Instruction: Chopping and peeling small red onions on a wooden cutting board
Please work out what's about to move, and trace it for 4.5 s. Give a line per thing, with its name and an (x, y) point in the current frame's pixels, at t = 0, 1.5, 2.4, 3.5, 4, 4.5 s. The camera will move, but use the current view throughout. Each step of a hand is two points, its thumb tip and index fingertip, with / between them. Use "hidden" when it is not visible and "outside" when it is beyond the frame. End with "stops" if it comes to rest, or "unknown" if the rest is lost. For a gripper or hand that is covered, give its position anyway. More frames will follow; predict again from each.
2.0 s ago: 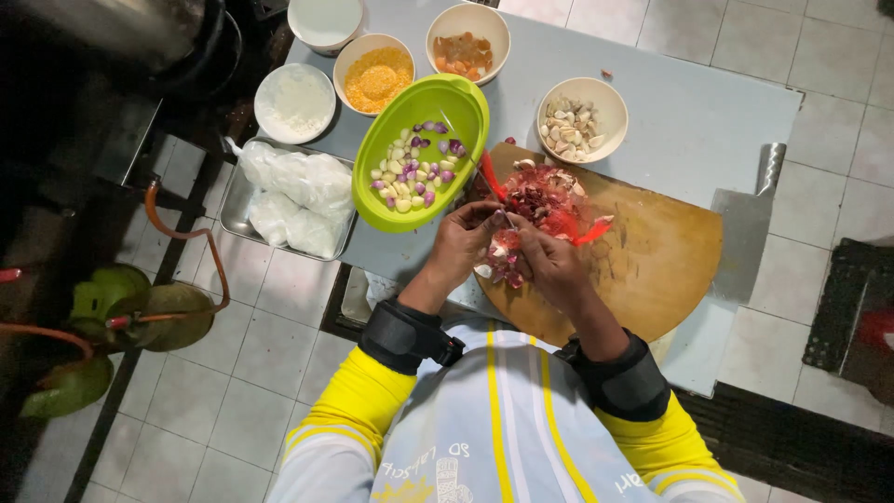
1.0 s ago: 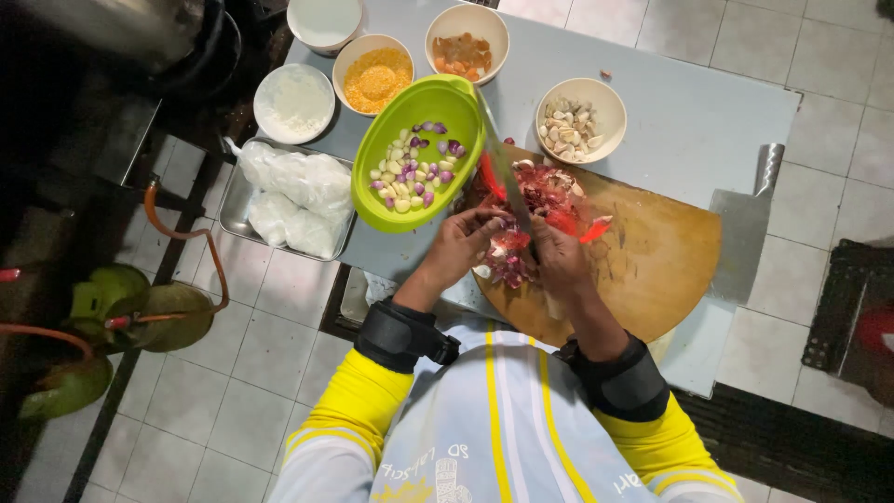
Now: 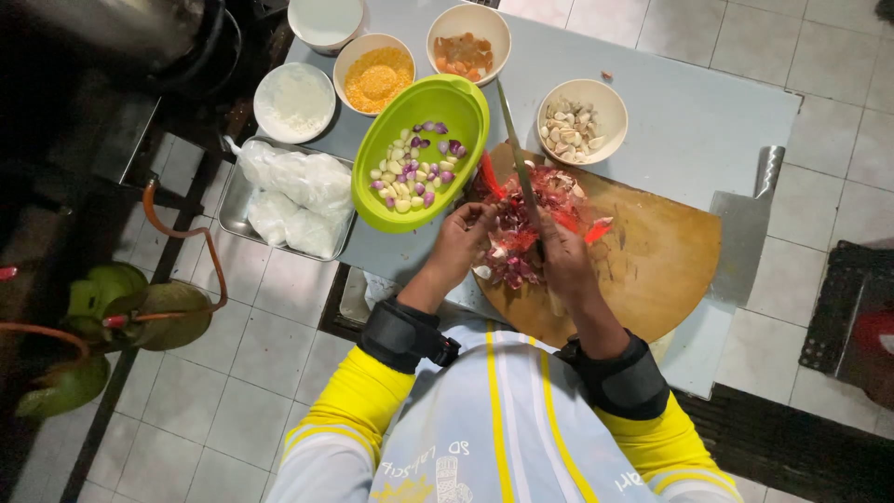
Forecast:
long kitchen knife: (527, 184) (490, 197) (505, 198) (535, 177) (516, 180) (497, 189)
small red onion: (492, 211) (502, 213) (503, 203) (509, 201) (498, 202) (501, 205)
left hand: (492, 212)/(495, 215) (501, 221)/(509, 210) (499, 209)/(504, 201) (509, 210)/(510, 192) (493, 205)/(506, 193) (496, 210)/(499, 199)
right hand: (548, 216)/(536, 248) (520, 237)/(515, 208) (529, 232)/(521, 203) (556, 216)/(520, 222) (540, 218)/(516, 218) (525, 228)/(510, 208)

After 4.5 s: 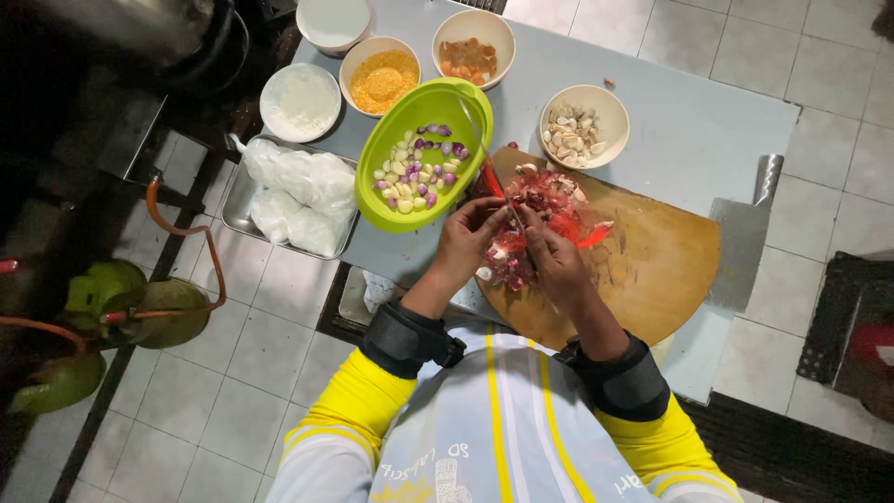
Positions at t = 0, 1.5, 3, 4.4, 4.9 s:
long kitchen knife: (503, 191) (506, 195) (502, 193) (524, 190) (497, 201)

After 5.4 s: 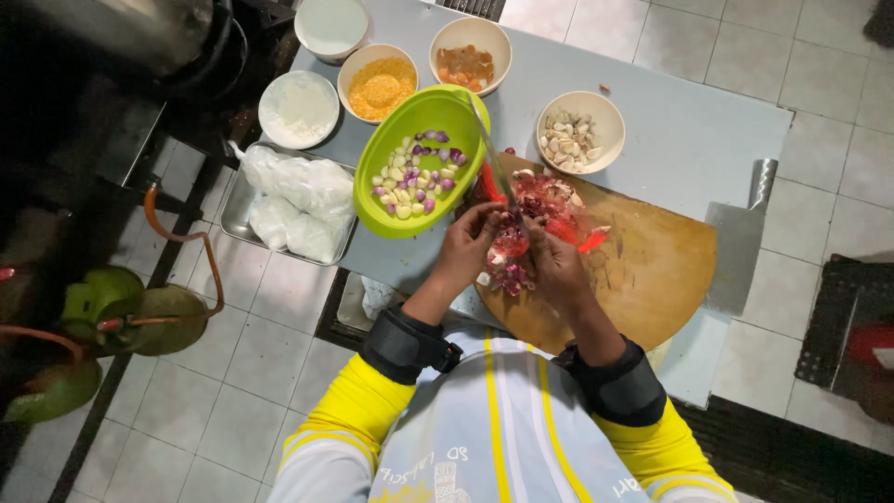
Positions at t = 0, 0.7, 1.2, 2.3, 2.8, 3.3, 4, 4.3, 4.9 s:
long kitchen knife: (507, 193) (539, 187) (502, 201) (507, 195) (517, 199) (509, 198) (498, 196) (490, 199) (493, 189)
small red onion: (500, 212) (500, 205) (502, 216) (497, 214) (445, 190) hidden hidden hidden hidden
left hand: (498, 216)/(502, 203) (491, 220)/(495, 196) (496, 223)/(499, 214) (494, 227)/(497, 208) (469, 196)/(467, 188) (471, 202)/(484, 203) (481, 227)/(483, 221) (477, 216)/(486, 215) (480, 209)/(493, 205)
right hand: (536, 229)/(510, 225) (556, 221)/(529, 233) (525, 240)/(510, 220) (533, 231)/(517, 219) (537, 230)/(518, 218) (533, 235)/(514, 213) (525, 233)/(507, 218) (514, 233)/(501, 214) (516, 224)/(495, 213)

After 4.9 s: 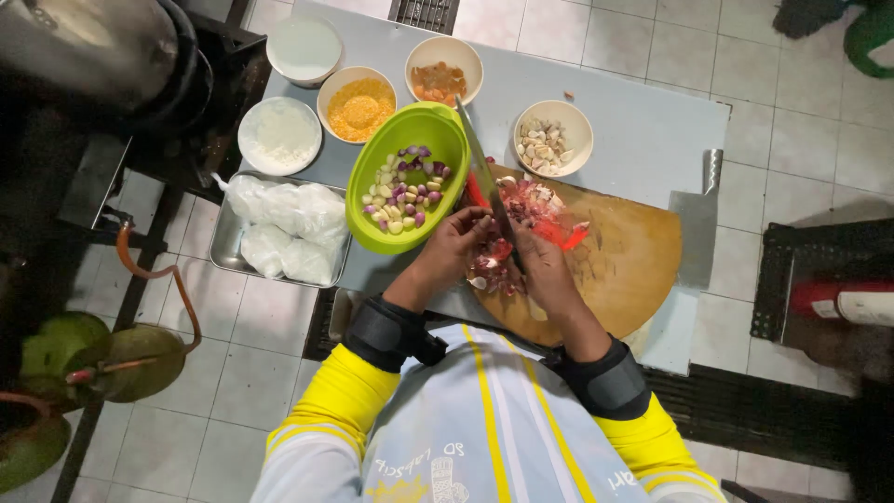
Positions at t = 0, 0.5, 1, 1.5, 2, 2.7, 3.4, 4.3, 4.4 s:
long kitchen knife: (496, 200) (510, 205) (484, 202) (483, 202) (496, 192) (513, 193) (514, 192) (513, 194) (502, 201)
small red onion: (489, 217) (498, 208) (491, 216) (485, 216) (493, 212) (496, 210) (507, 213) (497, 216) (496, 216)
right hand: (523, 233)/(498, 222) (526, 231)/(515, 219) (509, 242)/(501, 223) (504, 234)/(499, 215) (522, 228)/(500, 245) (534, 228)/(517, 214) (534, 226)/(509, 231) (534, 230)/(515, 219) (521, 240)/(512, 216)

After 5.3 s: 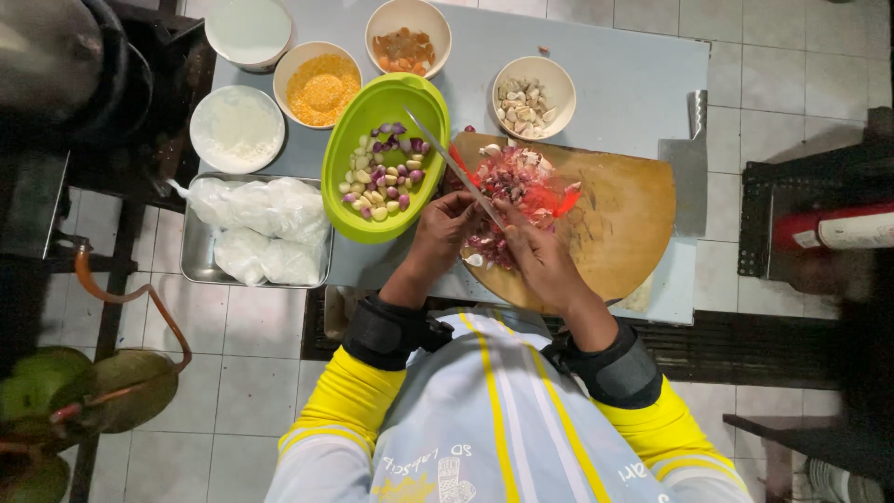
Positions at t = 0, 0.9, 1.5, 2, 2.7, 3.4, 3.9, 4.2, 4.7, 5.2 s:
long kitchen knife: (479, 197) (483, 193) (499, 178) (495, 184) (497, 177) (507, 179) (503, 190) (476, 202) (490, 186) (501, 174)
right hand: (508, 231)/(501, 202) (512, 227)/(503, 200) (520, 214)/(510, 195) (523, 219)/(501, 205) (521, 215)/(508, 199) (525, 210)/(515, 197) (523, 219)/(506, 198) (505, 233)/(500, 199) (516, 220)/(496, 209) (526, 210)/(506, 235)

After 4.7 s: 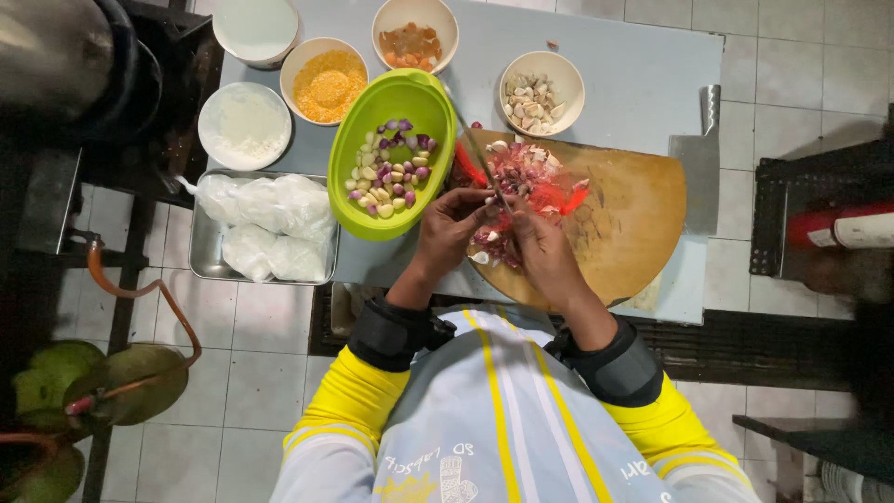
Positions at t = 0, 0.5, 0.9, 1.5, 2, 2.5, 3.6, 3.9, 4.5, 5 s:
long kitchen knife: (493, 182) (504, 169) (497, 170) (486, 173) (511, 158) (526, 162) (567, 149) stops
small red onion: (490, 200) (491, 200) (496, 196) (497, 192) (508, 193) (392, 174) hidden hidden hidden hidden
left hand: (487, 207)/(490, 196) (492, 208)/(497, 193) (487, 202)/(496, 188) (490, 198)/(498, 186) (498, 201)/(503, 176) (404, 178)/(386, 160) (464, 185)/(459, 186) (455, 201)/(453, 192) (484, 227)/(486, 213) (471, 198)/(479, 183)
right hand: (518, 216)/(499, 204) (530, 206)/(509, 230) (522, 211)/(501, 203) (521, 214)/(509, 205) (540, 197)/(522, 182) (549, 193)/(528, 208) (591, 183)/(566, 200) (585, 186)/(563, 206) (589, 190)/(563, 189) (588, 191)/(568, 214)

